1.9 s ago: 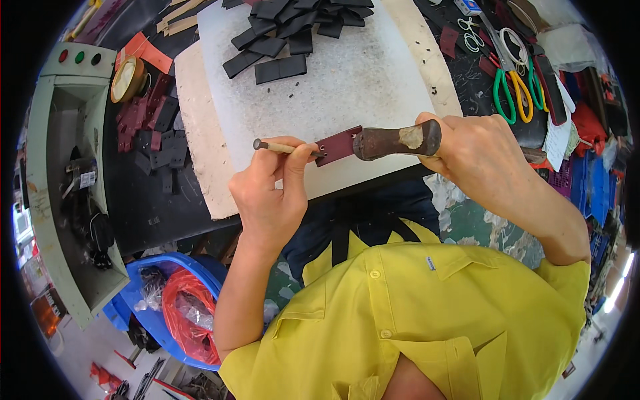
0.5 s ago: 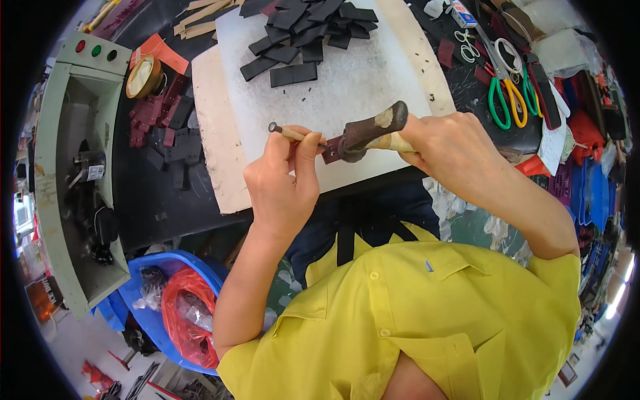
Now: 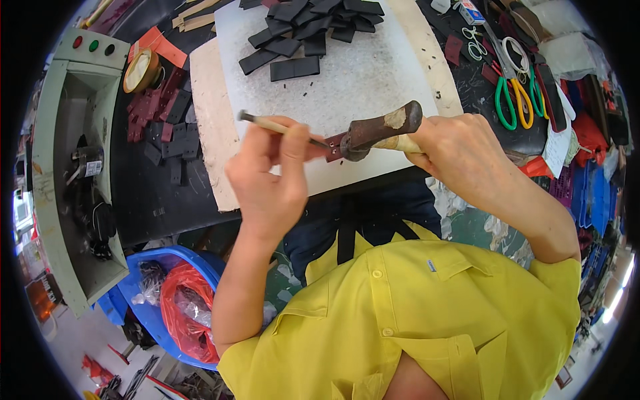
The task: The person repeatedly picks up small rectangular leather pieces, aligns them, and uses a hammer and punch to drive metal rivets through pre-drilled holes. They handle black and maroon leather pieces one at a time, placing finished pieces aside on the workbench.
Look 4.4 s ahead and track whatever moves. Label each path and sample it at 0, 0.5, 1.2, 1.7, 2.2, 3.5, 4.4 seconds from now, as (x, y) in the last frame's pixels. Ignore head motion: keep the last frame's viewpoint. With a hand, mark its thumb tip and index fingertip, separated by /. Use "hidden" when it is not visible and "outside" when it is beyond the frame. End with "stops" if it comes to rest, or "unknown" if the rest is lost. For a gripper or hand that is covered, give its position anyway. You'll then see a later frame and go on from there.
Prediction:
wooden-handled hammer: (392, 138) (395, 139) (396, 62) (497, 97) stops
slim metal hole punch: (283, 129) (300, 132) (315, 134) (326, 136) (299, 156) (227, 68) (317, 176)
maroon template with holes: (342, 145) (342, 145) (342, 145) (342, 145) (386, 84) hidden (395, 73)
black leather piece: hidden hidden hidden hidden hidden (343, 76) (356, 150)
left hand: (307, 130)/(309, 137) (312, 133)/(308, 135) (342, 137)/(327, 143) (328, 142)/(319, 140) (304, 155)/(292, 133) (258, 72)/(236, 55) (335, 171)/(316, 126)
right hand: (415, 148)/(424, 136) (416, 150)/(426, 136) (446, 69)/(454, 58) (433, 92)/(435, 83) (394, 96)/(397, 88) (368, 74)/(365, 60) (368, 139)/(370, 137)

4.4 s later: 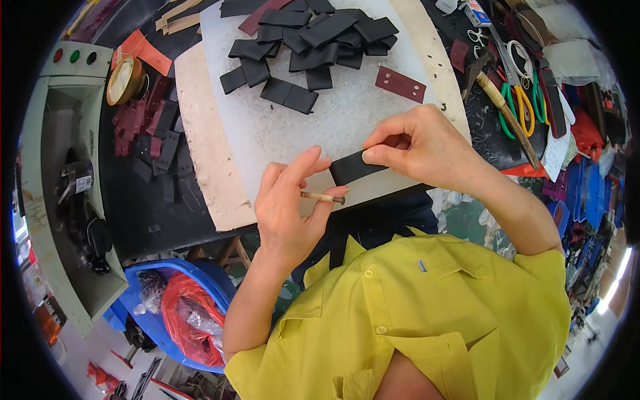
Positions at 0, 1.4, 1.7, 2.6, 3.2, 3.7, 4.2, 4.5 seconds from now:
slim metal hole punch: (318, 196) (320, 199) (325, 198) (328, 196) (327, 194) (240, 164) (334, 141) (338, 149)
maroon template with holes: (400, 84) (400, 84) (358, 168) (355, 165) (355, 165) (355, 163) (363, 166) (368, 164)
left hand: (335, 187)/(317, 146) (327, 188)/(336, 178) (330, 187)/(336, 177) (334, 186)/(341, 173) (331, 188)/(339, 173) (234, 149)/(255, 141) (351, 143)/(348, 141) (361, 150)/(352, 153)
right hand: (370, 155)/(372, 152) (416, 93)/(415, 77) (379, 165)/(374, 160) (371, 144)/(383, 129) (390, 170)/(392, 162) (396, 168)/(395, 161) (393, 167)/(393, 159) (388, 166)/(392, 158)

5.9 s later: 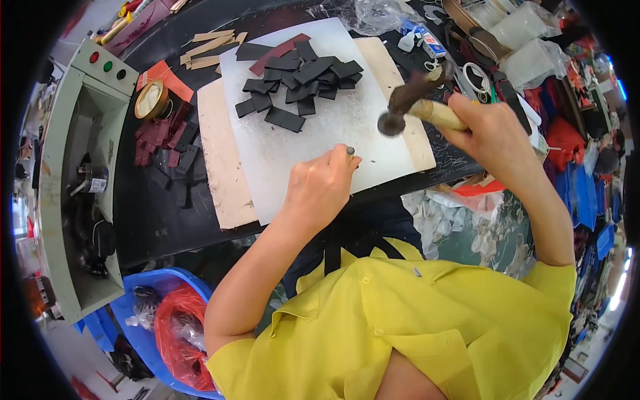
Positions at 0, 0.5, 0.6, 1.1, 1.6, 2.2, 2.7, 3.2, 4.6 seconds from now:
wooden-handled hammer: (428, 108) (399, 155) (400, 155) (402, 137) (422, 100) (385, 160) (389, 161) (391, 127) (372, 150)
slim metal hole punch: (351, 154) (314, 149) (317, 149) (337, 148) (346, 140) (291, 153) (297, 165) (320, 167) (307, 160)
left hand: (354, 158)/(343, 161) (328, 147)/(324, 149) (331, 148)/(327, 150) (348, 152)/(340, 156) (351, 150)/(340, 156) (308, 151)/(305, 153) (310, 166)/(306, 169) (323, 169)/(318, 174) (318, 162)/(311, 166)
right hand: (436, 135)/(455, 125) (414, 168)/(425, 155) (415, 169)/(425, 156) (419, 154)/(431, 142) (434, 127)/(446, 117) (413, 166)/(417, 155) (413, 166)/(417, 156) (412, 141)/(421, 132) (400, 157)/(407, 146)

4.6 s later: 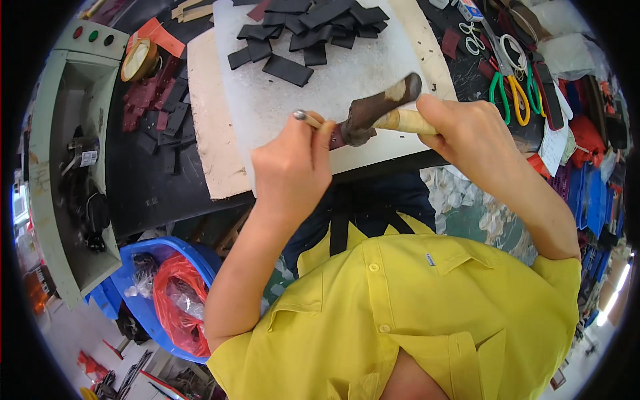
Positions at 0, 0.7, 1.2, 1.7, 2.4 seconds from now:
wooden-handled hammer: (396, 116) (508, 69) (492, 81) stops
slim metal hole punch: (312, 121) (347, 124) (303, 138) (269, 97) (232, 53)
maroon template with holes: (340, 135) (340, 135) (344, 131) (385, 89) (385, 89)
black leather piece: hidden hidden (348, 141) (172, 115) hidden
black leather piece: hidden hidden hidden (356, 9) (365, 112)
left hand: (325, 124)/(316, 128) (339, 128)/(329, 131) (316, 141)/(309, 118) (195, 101)/(177, 97) (248, 40)/(243, 25)
right hand: (427, 127)/(438, 115) (503, 79)/(516, 77) (352, 133)/(362, 125) (357, 14)/(354, 4) (391, 117)/(390, 103)

